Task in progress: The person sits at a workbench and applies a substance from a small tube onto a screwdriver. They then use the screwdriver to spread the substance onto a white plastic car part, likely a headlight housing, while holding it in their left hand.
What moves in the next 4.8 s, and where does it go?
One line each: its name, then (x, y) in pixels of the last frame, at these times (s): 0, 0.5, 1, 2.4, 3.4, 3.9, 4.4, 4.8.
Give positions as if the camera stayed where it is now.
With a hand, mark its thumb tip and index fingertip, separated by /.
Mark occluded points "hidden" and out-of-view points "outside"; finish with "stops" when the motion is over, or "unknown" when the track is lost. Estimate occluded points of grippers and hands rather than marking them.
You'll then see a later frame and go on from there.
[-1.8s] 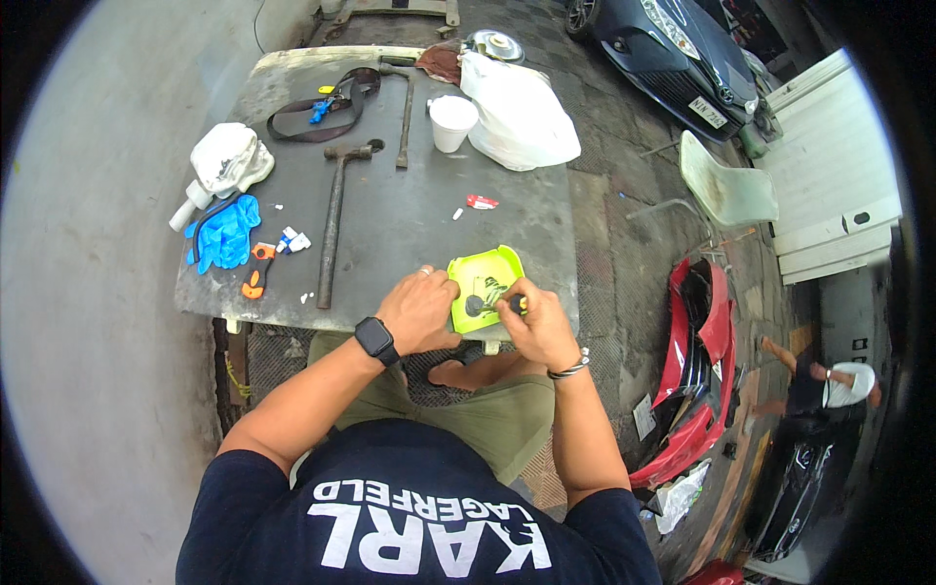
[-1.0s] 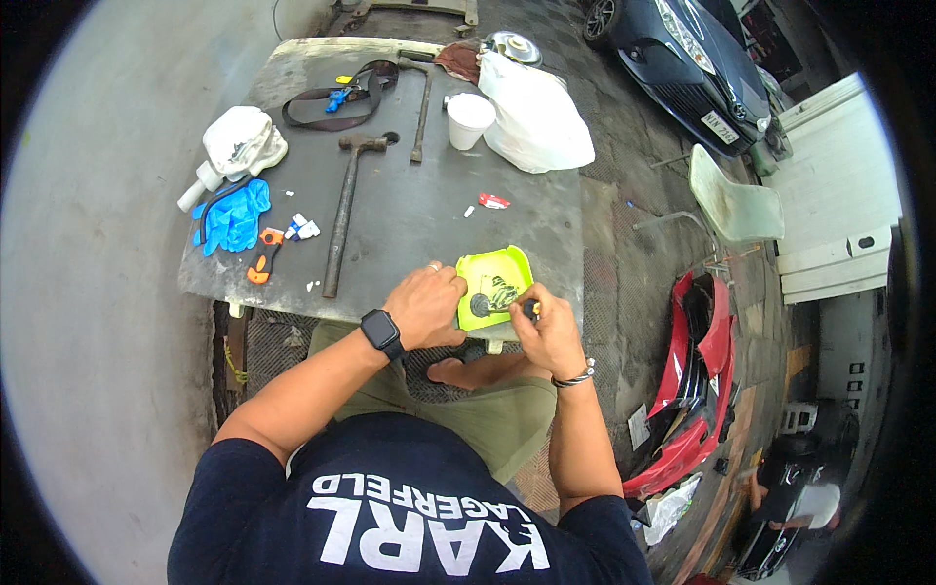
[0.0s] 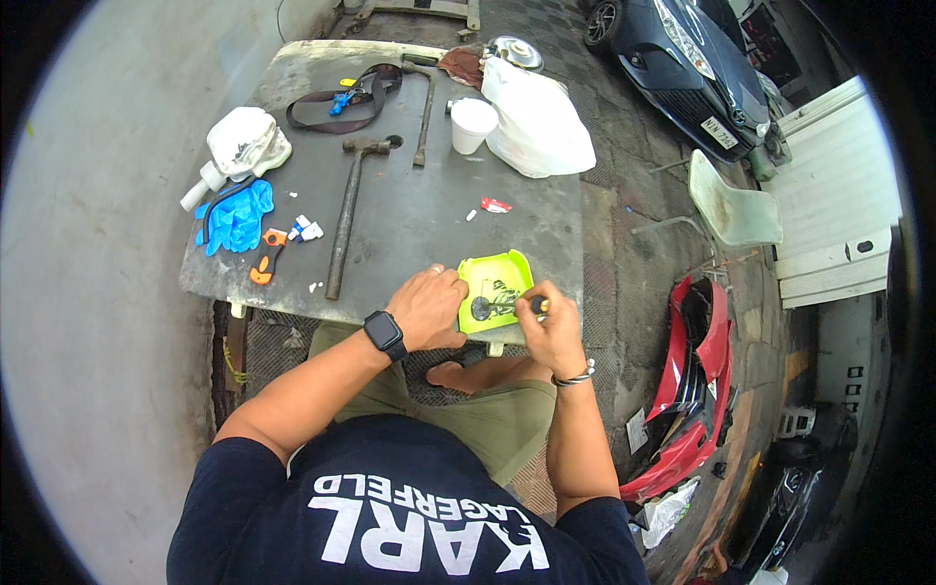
screwdriver with black and orange handle: (522, 304) (536, 314) (520, 335) (522, 328) (527, 316) (522, 317) (527, 323) (533, 325)
white plastic car reservoir with black hose: (244, 146) (244, 146) (244, 146) (231, 142) (368, 238) (376, 252) (401, 281) (415, 294)
left hand: (457, 330)/(456, 299) (462, 332)/(460, 298) (466, 340)/(463, 300) (210, 179)/(207, 157) (383, 281)/(389, 232) (390, 296)/(391, 239) (398, 290)/(403, 235) (403, 288)/(411, 236)
right hand: (520, 300)/(528, 298) (537, 304)/(538, 316) (523, 327)/(516, 331) (539, 328)/(525, 328) (541, 315)/(532, 318) (539, 315)/(530, 318) (541, 322)/(530, 324) (549, 323)/(536, 326)

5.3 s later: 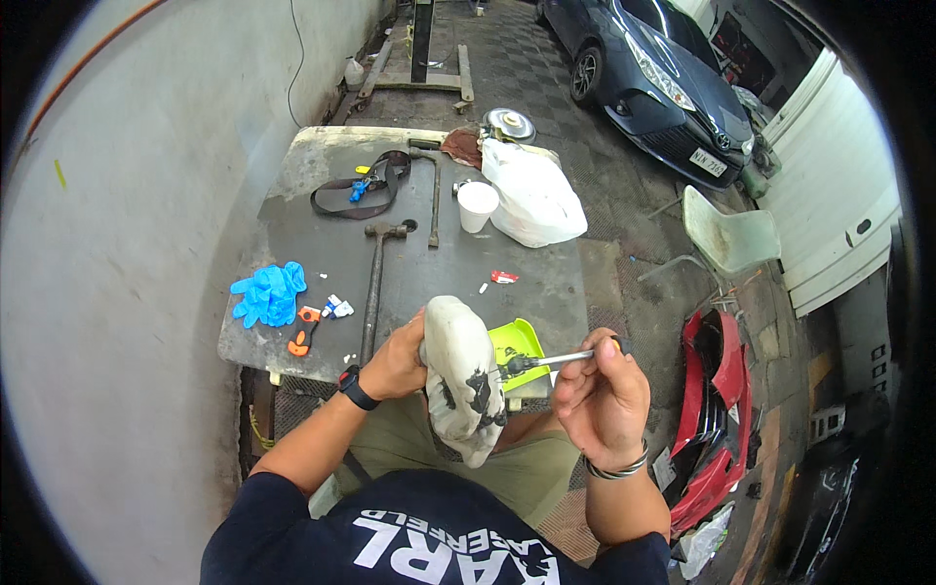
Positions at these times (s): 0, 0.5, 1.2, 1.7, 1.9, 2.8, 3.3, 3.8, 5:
screwdriver with black and orange handle: (582, 355) (559, 365) (564, 377) (557, 365) (555, 366) (553, 372) (555, 378) (556, 376) (550, 358)
right hand: (612, 340)/(591, 347) (568, 363)/(560, 355) (564, 381)/(567, 372) (563, 370)/(566, 357) (562, 371)/(564, 359) (562, 376)/(561, 364) (565, 383)/(564, 369) (567, 376)/(566, 366) (556, 358)/(559, 350)

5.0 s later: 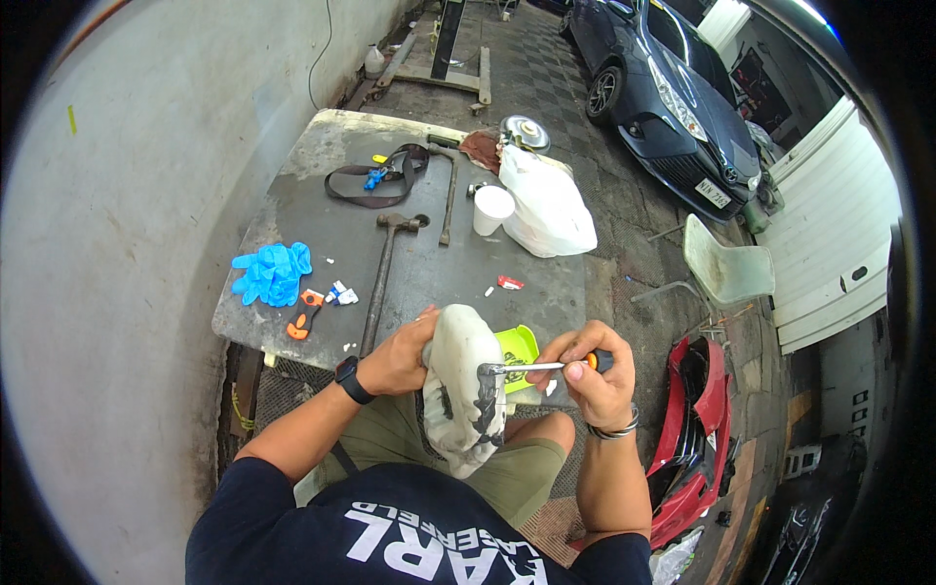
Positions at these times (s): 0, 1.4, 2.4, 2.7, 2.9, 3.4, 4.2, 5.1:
screwdriver with black and orange handle: (562, 366) (573, 367) (596, 408) (577, 416) (577, 418) (559, 421) (545, 387) (557, 395)
white plastic car reservoir with black hose: (464, 386) (462, 382) (418, 341) (390, 315) (387, 312) (398, 328) (413, 338) (422, 335)
left hand: (451, 376)/(467, 323) (450, 372)/(464, 324) (437, 349)/(447, 317) (449, 380)/(455, 324) (446, 385)/(453, 326) (451, 426)/(472, 365) (451, 428)/(476, 361) (430, 378)/(456, 324)
right hand: (568, 366)/(570, 359) (582, 368)/(584, 362) (619, 423)/(611, 409) (606, 429)/(594, 413) (604, 431)/(592, 415) (579, 436)/(575, 420) (558, 409)/(561, 393) (572, 418)/(574, 398)

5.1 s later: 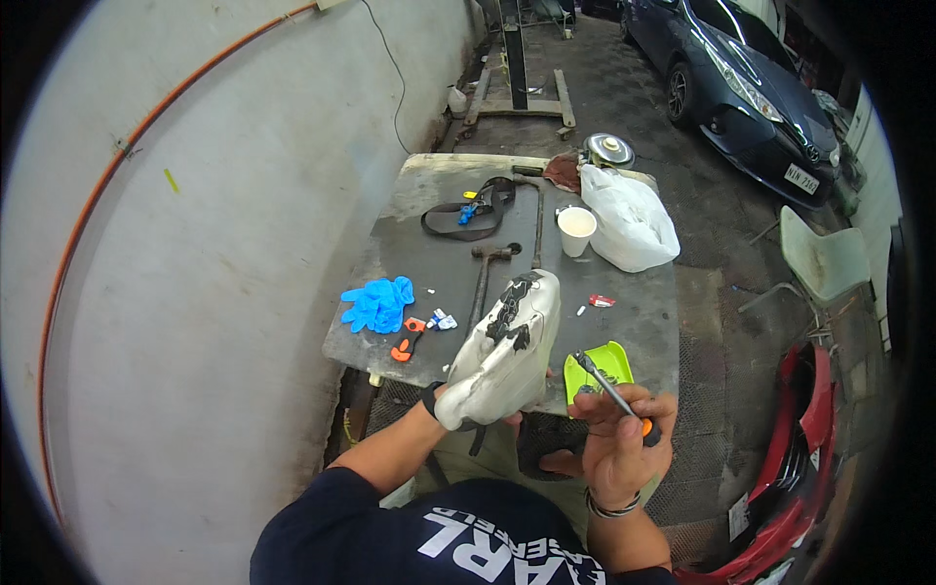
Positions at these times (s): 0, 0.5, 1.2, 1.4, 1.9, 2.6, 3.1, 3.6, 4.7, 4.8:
screwdriver with black and orange handle: (620, 401) (637, 423) (647, 421) (667, 406) (673, 393) (676, 392) (616, 413) (615, 409) (679, 406) (683, 406)
white plastic car reservoir with black hose: (505, 351) (536, 361) (559, 358) (566, 346) (563, 339) (560, 337) (597, 323) (595, 330) (563, 337) (558, 340)
lime green plastic tray: (598, 370) (598, 370) (598, 370) (598, 370) (598, 370) (598, 370) (598, 370) (606, 387) (609, 352) (609, 352)
left hand: (509, 389)/(539, 340) (524, 404)/(539, 338) (534, 395)/(537, 331) (529, 382)/(526, 332) (502, 379)/(500, 327) (521, 385)/(516, 330) (564, 389)/(568, 346) (563, 399)/(565, 353) (531, 390)/(529, 340) (528, 388)/(525, 336)
right hand: (631, 424)/(639, 405) (645, 456)/(658, 430) (650, 452)/(665, 428) (670, 437)/(678, 415) (679, 414)/(679, 399) (675, 408)/(681, 399) (620, 413)/(625, 412) (615, 408)/(617, 410) (683, 415)/(687, 408) (688, 416)/(693, 409)

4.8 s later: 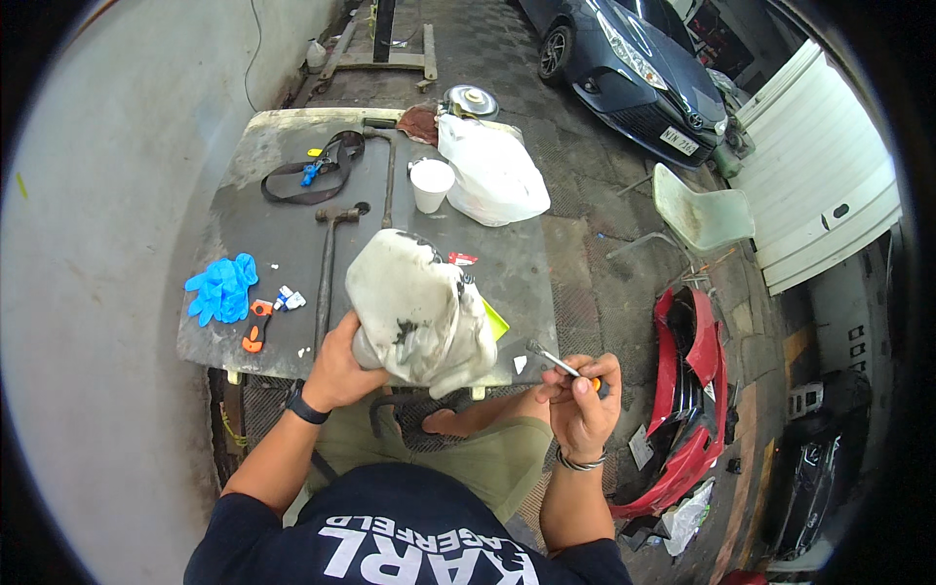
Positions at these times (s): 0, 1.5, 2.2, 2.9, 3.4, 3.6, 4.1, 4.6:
screwdriver with black and orange handle: (573, 371) (533, 372) (538, 363) (525, 364) (498, 362) (480, 360) (417, 358) (398, 360)
white plastic car reservoir with black hose: (418, 309) (400, 333) (405, 333) (404, 329) (383, 328) (374, 324) (345, 313) (342, 314)
left hand: (394, 366)/(381, 309) (367, 374)/(356, 323) (363, 376)/(357, 330) (367, 374)/(360, 323) (377, 377)/(357, 316) (380, 379)/(360, 313) (382, 370)/(375, 319) (381, 377)/(387, 327)
right hand: (580, 382)/(584, 373) (535, 381)/(546, 369) (542, 368)/(548, 365) (528, 370)/(531, 364) (503, 371)/(502, 362) (489, 368)/(484, 361) (428, 369)/(422, 358) (406, 374)/(404, 363)

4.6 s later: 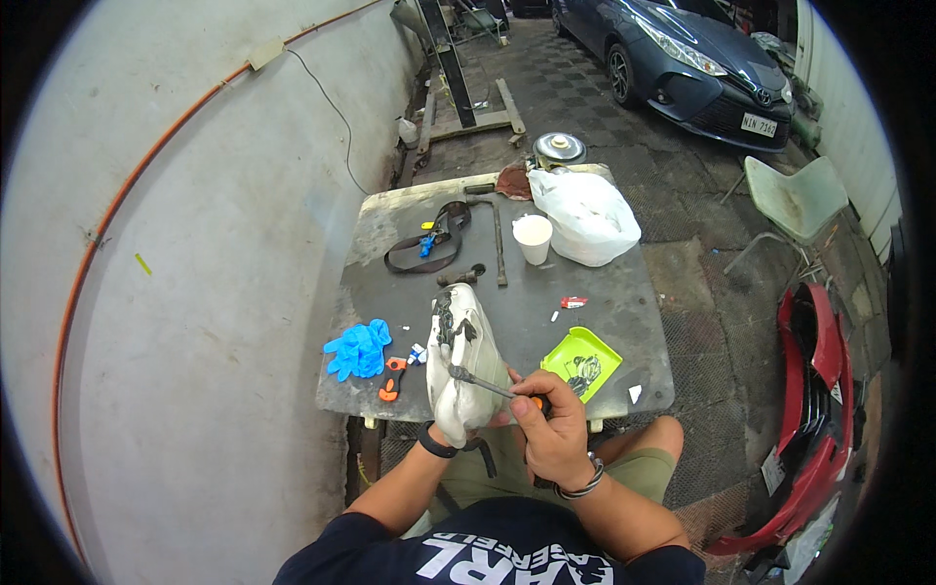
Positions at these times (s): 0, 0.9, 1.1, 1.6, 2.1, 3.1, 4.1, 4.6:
screwdriver with black and orange handle: (506, 392) (508, 393) (506, 397) (506, 404) (505, 399) (509, 404) (543, 392) (629, 388)
white plastic car reservoir with black hose: (464, 361) (465, 362) (464, 361) (465, 362) (465, 362) (466, 360) (484, 354) (499, 344)
left hand: (498, 413)/(505, 370) (501, 407)/(509, 370) (497, 409)/(502, 364) (502, 415)/(507, 371) (499, 417)/(505, 372) (499, 419)/(505, 369) (506, 403)/(498, 353) (479, 385)/(457, 340)
right hand: (513, 403)/(512, 395) (515, 404)/(518, 394) (513, 408)/(515, 399) (510, 414)/(511, 404) (513, 409)/(514, 401) (522, 410)/(523, 403) (549, 399)/(550, 392) (636, 397)/(640, 390)

